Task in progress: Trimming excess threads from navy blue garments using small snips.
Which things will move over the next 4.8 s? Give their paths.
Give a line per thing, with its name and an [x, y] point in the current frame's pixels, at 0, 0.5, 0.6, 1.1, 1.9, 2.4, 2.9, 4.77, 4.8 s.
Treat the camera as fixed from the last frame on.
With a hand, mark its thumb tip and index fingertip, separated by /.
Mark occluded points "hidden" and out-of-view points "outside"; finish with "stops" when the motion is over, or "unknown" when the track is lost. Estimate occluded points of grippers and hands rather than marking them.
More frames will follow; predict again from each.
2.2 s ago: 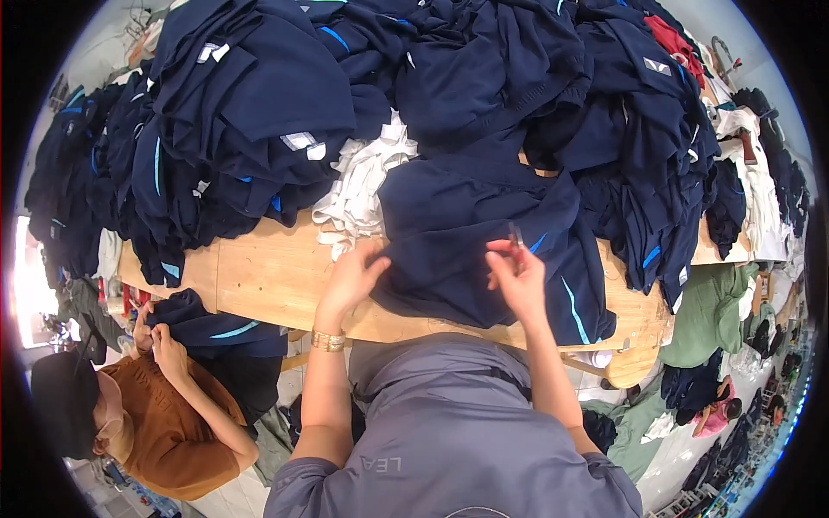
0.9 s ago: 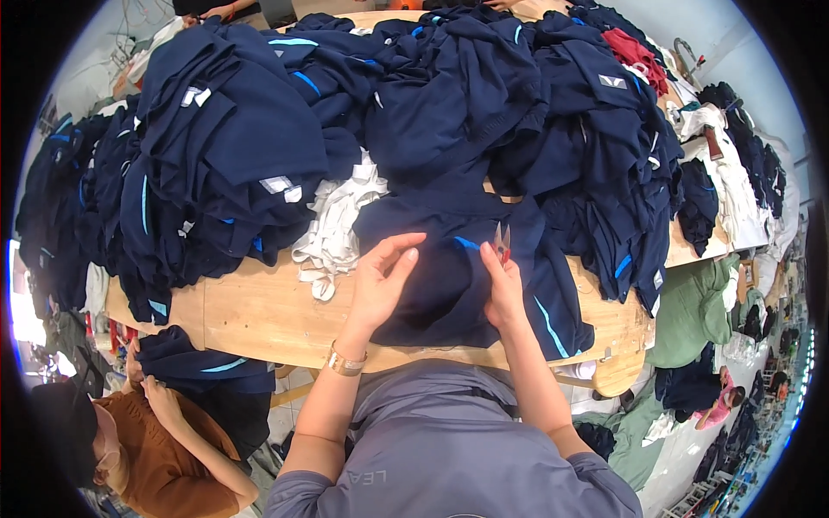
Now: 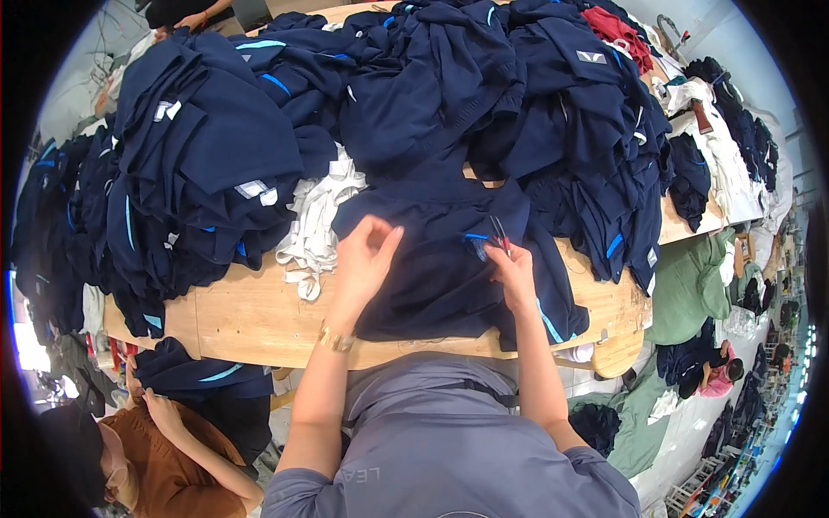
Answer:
navy garment with blue stripes: [451, 265] [450, 262] [454, 260] [458, 250] [458, 241] [460, 241] [459, 241] [456, 248] [455, 248]
red-handled thread snips: [500, 236] [471, 237] [496, 236] [473, 276] [476, 264] [465, 268] [465, 272] [529, 236] [528, 236]
left hand: [399, 234]/[388, 238] [421, 253]/[435, 265] [424, 246]/[435, 253] [434, 253]/[451, 258] [422, 249]/[429, 244] [420, 255]/[428, 249] [416, 255]/[426, 249] [457, 274]/[462, 264] [457, 273]/[462, 265]
right hand: [486, 245]/[487, 253] [482, 244]/[450, 248] [503, 243]/[471, 249] [458, 274]/[465, 260] [462, 273]/[480, 278] [455, 277]/[476, 278] [452, 280]/[474, 280] [495, 245]/[510, 252] [494, 244]/[510, 251]

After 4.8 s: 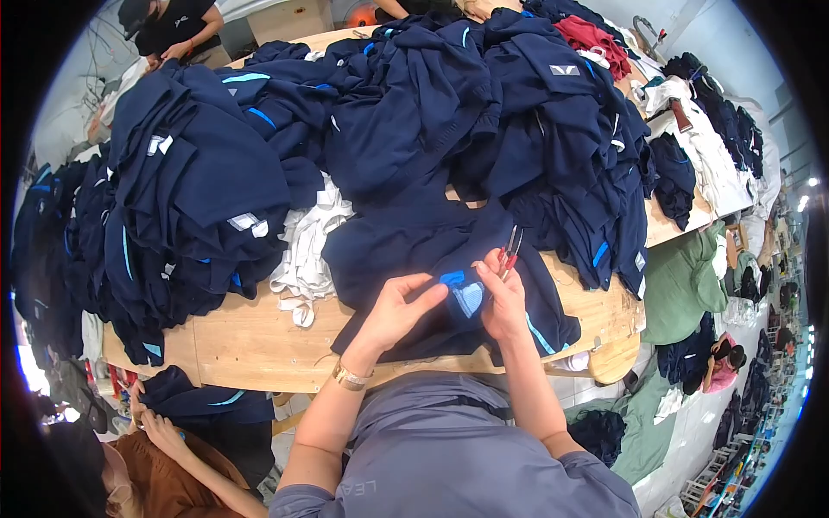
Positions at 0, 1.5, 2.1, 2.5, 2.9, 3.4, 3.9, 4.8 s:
navy garment with blue stripes: [440, 269] [445, 268] [447, 266] [447, 270] [438, 283] [437, 281] [428, 280] [423, 279]
red-handled thread snips: [510, 253] [452, 287] [460, 285] [460, 288] [496, 267] [402, 311] [458, 287] [435, 280]
left hand: [444, 293]/[449, 285] [417, 268]/[432, 274] [413, 265]/[431, 271] [418, 269]/[435, 277] [355, 249]/[343, 254] [384, 323]/[393, 341] [348, 273]/[367, 272] [385, 291]/[391, 275]
right hand: [478, 264]/[493, 269] [445, 300]/[472, 293] [452, 298]/[473, 294] [451, 298]/[472, 294] [474, 278]/[491, 284] [411, 321]/[417, 310] [438, 300]/[456, 297] [412, 278]/[414, 274]

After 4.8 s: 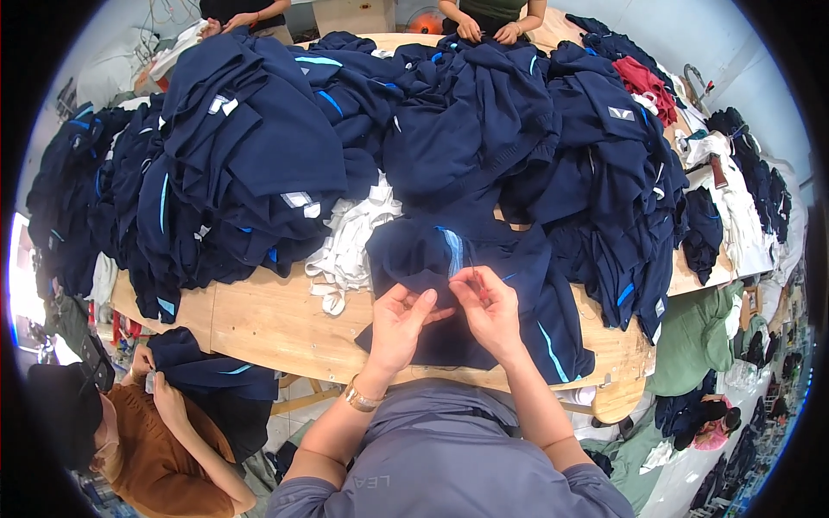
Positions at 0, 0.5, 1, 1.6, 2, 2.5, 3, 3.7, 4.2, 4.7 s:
navy garment with blue stripes: [466, 287] [469, 287] [435, 294] [417, 283] [437, 293] [473, 276] [476, 280] [478, 282] stops
red-handled thread snips: [477, 290] [478, 289] hidden hidden hidden [474, 291] [461, 298] [467, 303] [481, 289] [469, 302]
left hand: [428, 292]/[435, 279] [434, 293]/[439, 280] [451, 299]/[449, 308] [444, 272]/[452, 283] [455, 280]/[464, 281] [427, 281]/[436, 287] [438, 295]/[446, 290] [446, 300]/[449, 302] [441, 294]/[446, 293] [440, 293]/[438, 284]
right hand: [455, 285]/[457, 281] [457, 289]/[457, 281] [458, 284]/[460, 279] [462, 262]/[464, 261] [479, 264]/[479, 264] [468, 300]/[478, 303] [455, 311]/[476, 309] [456, 313]/[478, 314] [469, 297]/[480, 309] [460, 311]/[480, 314]

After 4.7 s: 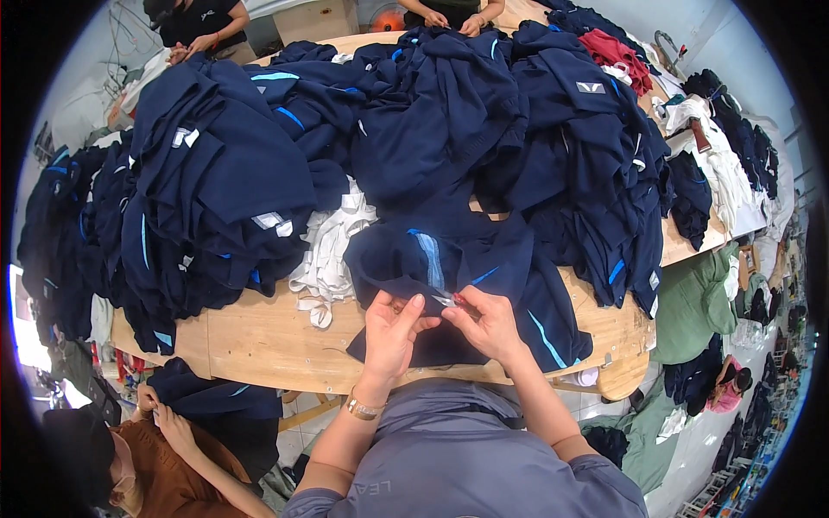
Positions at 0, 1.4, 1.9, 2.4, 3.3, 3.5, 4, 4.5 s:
red-handled thread snips: [452, 302] [444, 298] [443, 298] [444, 298] [458, 292] [452, 298] [462, 287] [460, 291]
left hand: [419, 297]/[417, 287] [425, 302]/[424, 291] [427, 302]/[428, 292] [428, 301]/[428, 293] [409, 291]/[416, 287] [409, 291]/[418, 286] [408, 291]/[416, 287] [397, 291]/[409, 284]
right hand: [443, 312]/[465, 312] [438, 311]/[463, 312] [437, 309]/[460, 311] [438, 308]/[460, 312] [451, 301]/[471, 305] [440, 311]/[466, 310] [454, 296]/[468, 303] [452, 302]/[470, 306]

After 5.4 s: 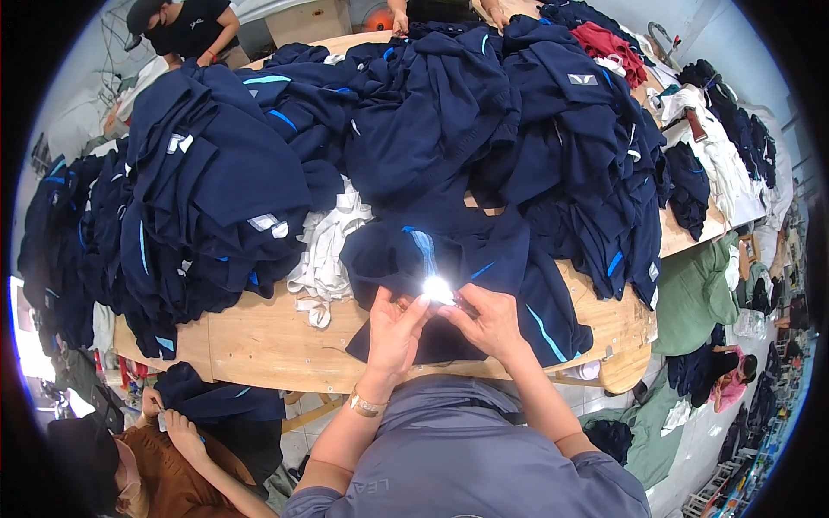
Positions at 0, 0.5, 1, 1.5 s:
red-handled thread snips: [443, 297] [448, 297] [454, 307] [514, 265]
right hand: [438, 312]/[465, 308] [441, 306]/[465, 308] [434, 313]/[446, 283] [503, 268]/[507, 288]

